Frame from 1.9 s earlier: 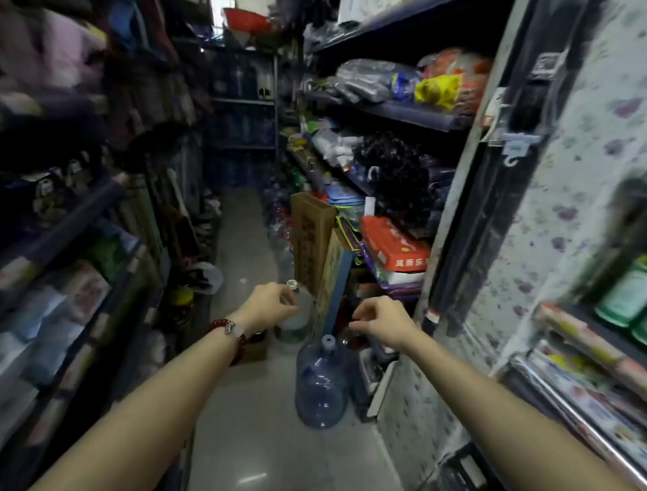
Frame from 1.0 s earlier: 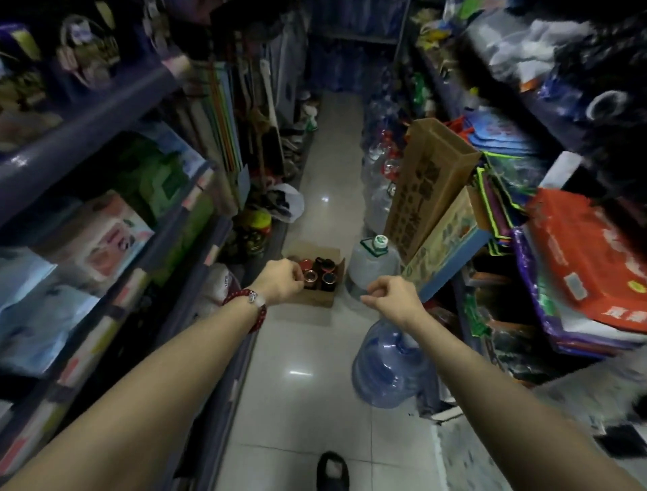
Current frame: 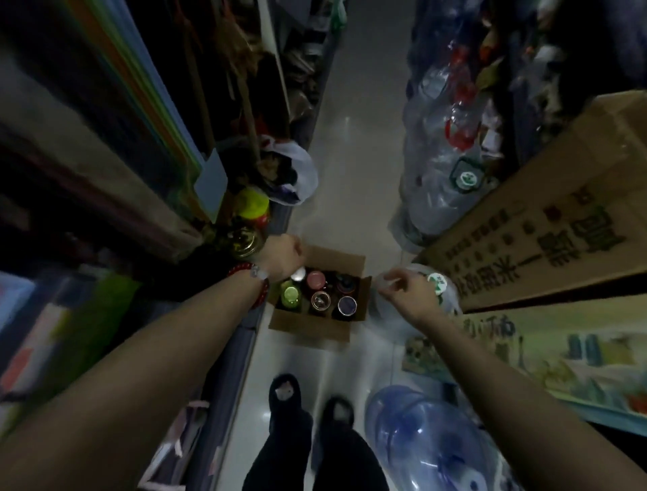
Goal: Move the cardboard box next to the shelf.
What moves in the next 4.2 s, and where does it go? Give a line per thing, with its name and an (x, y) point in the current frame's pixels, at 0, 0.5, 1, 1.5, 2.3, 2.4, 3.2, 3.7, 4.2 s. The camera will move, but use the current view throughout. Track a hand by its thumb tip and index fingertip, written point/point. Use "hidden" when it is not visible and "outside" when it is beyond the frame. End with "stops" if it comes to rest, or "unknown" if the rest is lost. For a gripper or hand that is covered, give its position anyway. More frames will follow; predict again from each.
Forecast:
open cardboard box: (318, 299) (318, 299) (318, 299) (319, 298) (320, 291) (322, 286) (376, 329) (476, 476) outside
left hand: (304, 256)/(301, 257) (303, 246)/(300, 243) (288, 273)/(279, 264) (281, 273)/(283, 272) (273, 261)/(272, 261) (272, 255)/(270, 254) (318, 274)/(311, 267) (448, 400)/(434, 388) outside
right hand: (379, 289)/(385, 283) (365, 271)/(376, 269) (360, 293)/(367, 295) (361, 295)/(367, 289) (372, 274)/(376, 270) (378, 268)/(381, 265) (513, 362)/(517, 342) outside outside

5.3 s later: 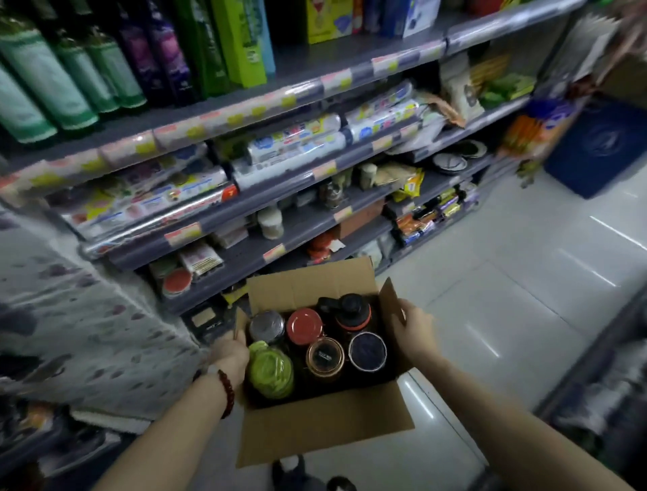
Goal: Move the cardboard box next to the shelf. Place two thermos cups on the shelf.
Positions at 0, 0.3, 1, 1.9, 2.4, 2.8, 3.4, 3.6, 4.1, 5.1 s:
open cardboard box: (318, 355) (364, 300) (370, 239) (311, 392) (292, 482) outside (289, 489) stops
clear glass bottle with silver lid: (267, 328) (267, 328) (267, 328) (267, 328) (267, 328) (267, 328) (267, 328) (267, 328) (267, 328) outside
gold thermos: (326, 359) (326, 359) (326, 359) (326, 359) (326, 359) (326, 359) (326, 359) (326, 359) (326, 359) (291, 486)
left hand: (237, 330)/(245, 339) (298, 273)/(299, 280) (315, 251)/(310, 257) (294, 472)/(288, 478) outside outside outside outside outside outside
right hand: (396, 316)/(389, 307) (431, 271)/(426, 263) (406, 204)/(397, 198) (290, 326)/(284, 327) (251, 427)/(244, 431) (255, 448)/(247, 452) (257, 442)/(252, 440) (257, 433)/(250, 427) (266, 482)/(250, 482) (305, 488)/(278, 486)

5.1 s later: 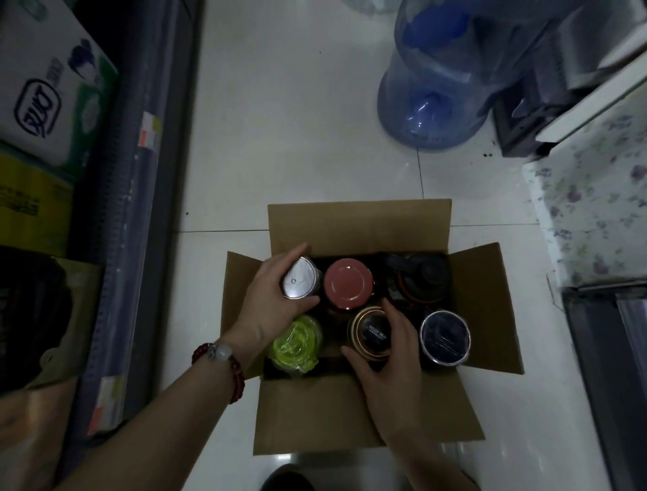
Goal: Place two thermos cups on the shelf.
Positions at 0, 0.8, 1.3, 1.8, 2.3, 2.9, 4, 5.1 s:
clear glass bottle with silver lid: (300, 278) (285, 232) hidden hidden hidden hidden hidden hidden
gold thermos: (372, 333) (415, 304) hidden hidden hidden hidden hidden hidden
left hand: (315, 303)/(306, 244) (318, 250)/(290, 174) unknown
right hand: (343, 349)/(381, 300) (381, 329)/(437, 256) unknown

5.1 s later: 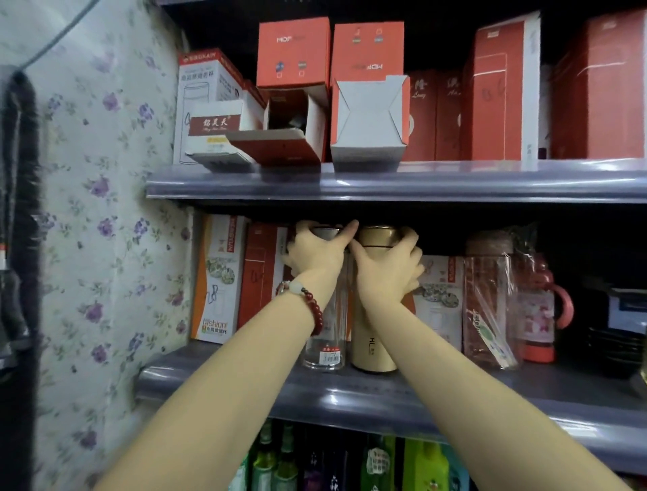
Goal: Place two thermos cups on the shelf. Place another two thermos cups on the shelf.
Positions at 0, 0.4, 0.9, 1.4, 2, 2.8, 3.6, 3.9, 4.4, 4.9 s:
clear glass bottle with silver lid: (327, 302) (319, 314) (489, 275) stops
gold thermos: (375, 302) (375, 301) (400, 283) stops
left hand: (360, 213)/(325, 222) (334, 224)/(323, 215) (291, 325)/(296, 296) outside unknown
right hand: (353, 235)/(405, 229) (368, 262)/(403, 229) (365, 313)/(385, 267) outside unknown

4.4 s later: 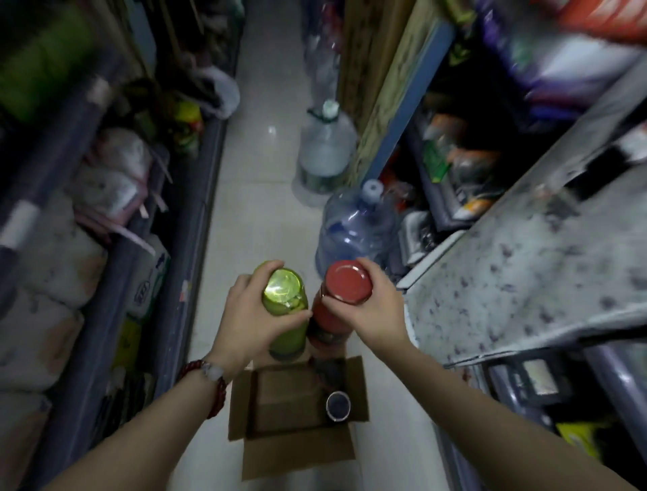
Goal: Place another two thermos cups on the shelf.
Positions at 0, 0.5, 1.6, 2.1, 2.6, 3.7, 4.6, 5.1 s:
left hand: (310, 315)/(285, 264) outside unknown

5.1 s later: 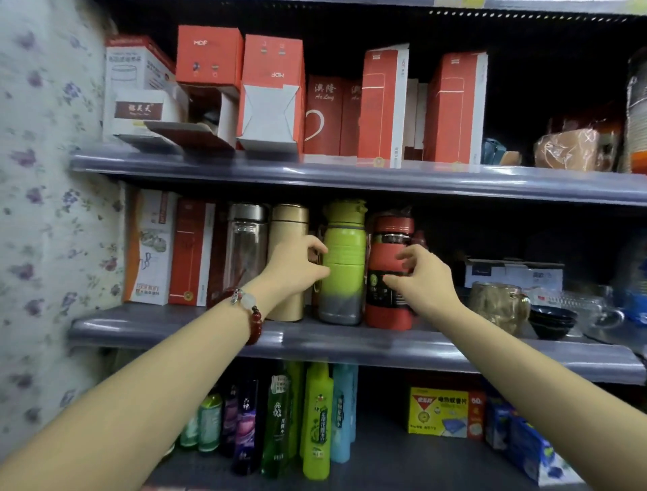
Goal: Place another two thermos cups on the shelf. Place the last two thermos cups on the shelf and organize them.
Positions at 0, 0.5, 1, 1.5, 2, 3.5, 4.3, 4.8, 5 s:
left hand: (329, 271)/(328, 254) (197, 403)/(198, 392) outside unknown
right hand: (384, 276)/(395, 256) (219, 420)/(220, 405) outside outside unknown

